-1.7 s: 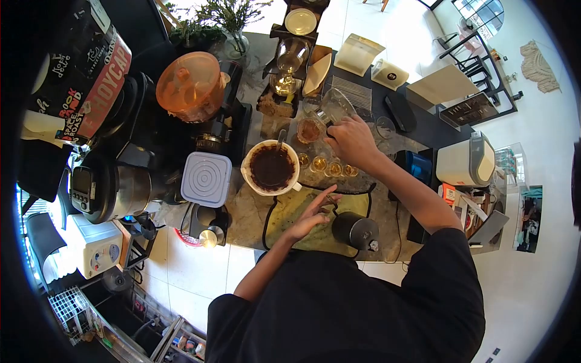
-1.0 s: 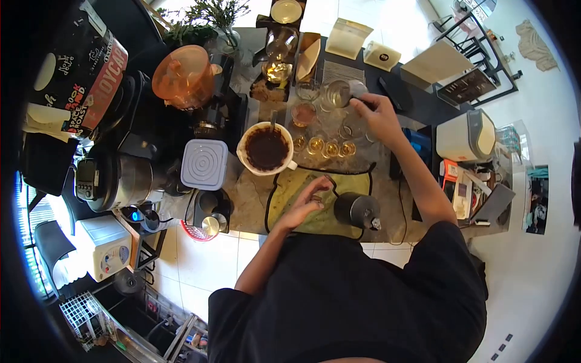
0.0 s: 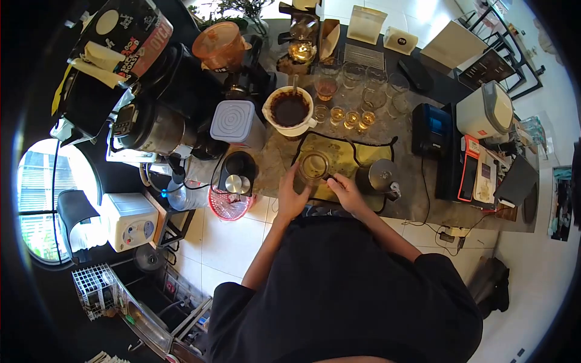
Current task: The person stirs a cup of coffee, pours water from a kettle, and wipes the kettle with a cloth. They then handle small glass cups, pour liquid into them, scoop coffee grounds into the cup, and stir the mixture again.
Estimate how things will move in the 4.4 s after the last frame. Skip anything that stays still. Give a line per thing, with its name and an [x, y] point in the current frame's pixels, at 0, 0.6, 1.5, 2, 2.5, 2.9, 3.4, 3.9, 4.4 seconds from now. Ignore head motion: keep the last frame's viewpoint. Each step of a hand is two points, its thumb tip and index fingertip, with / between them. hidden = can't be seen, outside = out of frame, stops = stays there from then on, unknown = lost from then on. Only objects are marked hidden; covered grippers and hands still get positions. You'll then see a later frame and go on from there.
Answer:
white coffee dripper cup: [290, 111] [288, 110] [321, 159] stops
metal spoon: [295, 85] [295, 85] [295, 85] [308, 135] [300, 148] stops
dark gooseneck kettle: [377, 178] [377, 178] [377, 178] [374, 177] [379, 177] [389, 187] [406, 199] [401, 191] [393, 185]
left hand: [309, 185]/[297, 163] [313, 183]/[297, 163] [307, 155]/[300, 139] [323, 132]/[318, 128] [299, 151]/[293, 150] [297, 151]/[293, 149] [294, 146]/[293, 143] stops
right hand: [329, 181]/[328, 183] [308, 119]/[304, 124] [348, 170]/[339, 177] [382, 172]/[383, 166] [398, 187]/[393, 198] [408, 195]/[404, 205] [419, 211]/[419, 223] [409, 203]/[410, 217] [400, 192]/[404, 212]

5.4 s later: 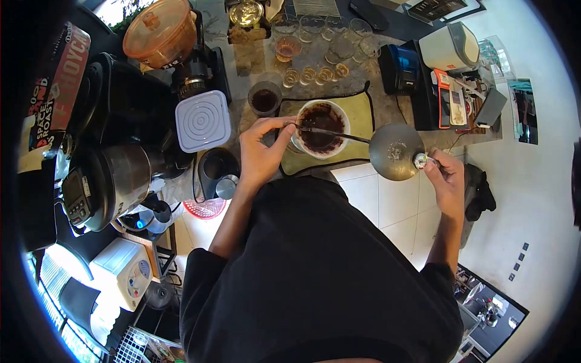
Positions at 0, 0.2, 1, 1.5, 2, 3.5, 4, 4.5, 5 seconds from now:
dark gooseneck kettle: [397, 152] [398, 158] [408, 170] [414, 163] [414, 149] [394, 137] [407, 137] stops
right hand: [424, 162]/[429, 171] [426, 168]/[430, 176] [433, 180]/[440, 186] [438, 174]/[444, 183] [437, 160]/[443, 175] [424, 148]/[428, 158] [433, 149]/[439, 164] stops

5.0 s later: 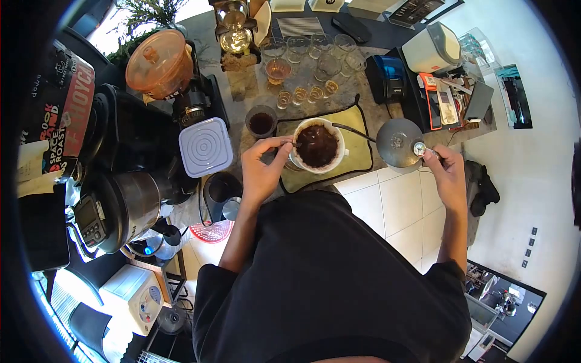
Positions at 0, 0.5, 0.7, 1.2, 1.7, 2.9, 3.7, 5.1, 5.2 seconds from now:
dark gooseneck kettle: [400, 143] [409, 160] [409, 167] [392, 172] [383, 160] [399, 154] [399, 153] [373, 128] [372, 128]
left hand: [289, 147]/[290, 140] [289, 147]/[290, 139] [289, 146]/[289, 139] [288, 145]/[289, 140] [290, 147]/[285, 144] [289, 143]/[286, 142] [289, 136]/[285, 137] [296, 152]/[293, 152] [295, 154]/[292, 154]
right hand: [423, 151]/[433, 167] [432, 168]/[440, 180] [432, 174]/[439, 185] [416, 179]/[426, 186] [408, 167]/[416, 176] [424, 158]/[432, 169] [424, 160]/[431, 173] [406, 128]/[407, 137] [405, 128]/[406, 137]

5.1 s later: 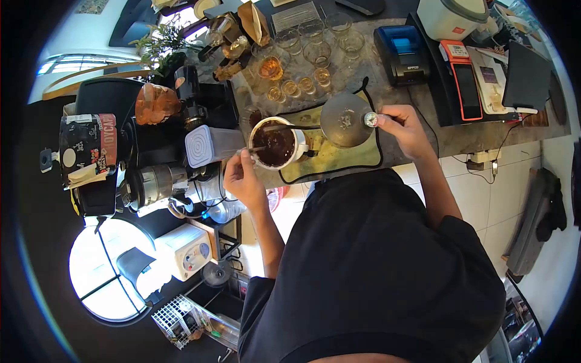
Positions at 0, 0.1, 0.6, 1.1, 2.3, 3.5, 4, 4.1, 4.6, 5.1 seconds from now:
metal spoon: [257, 150] [257, 150] [258, 153] [255, 153] [266, 144] [267, 140] [266, 144] stops
dark gooseneck kettle: [347, 120] [349, 119] [363, 118] [358, 123] [333, 143] stops
left hand: [244, 152]/[247, 151] [243, 154]/[246, 153] [244, 156]/[250, 160] [250, 156]/[247, 162] [301, 161]/[266, 148] [302, 155]/[269, 148] stops
right hand: [376, 119]/[384, 131] [380, 119]/[386, 131] [389, 124]/[391, 136] [379, 117]/[385, 126] [271, 141]/[271, 137] [268, 140]/[270, 135] stops

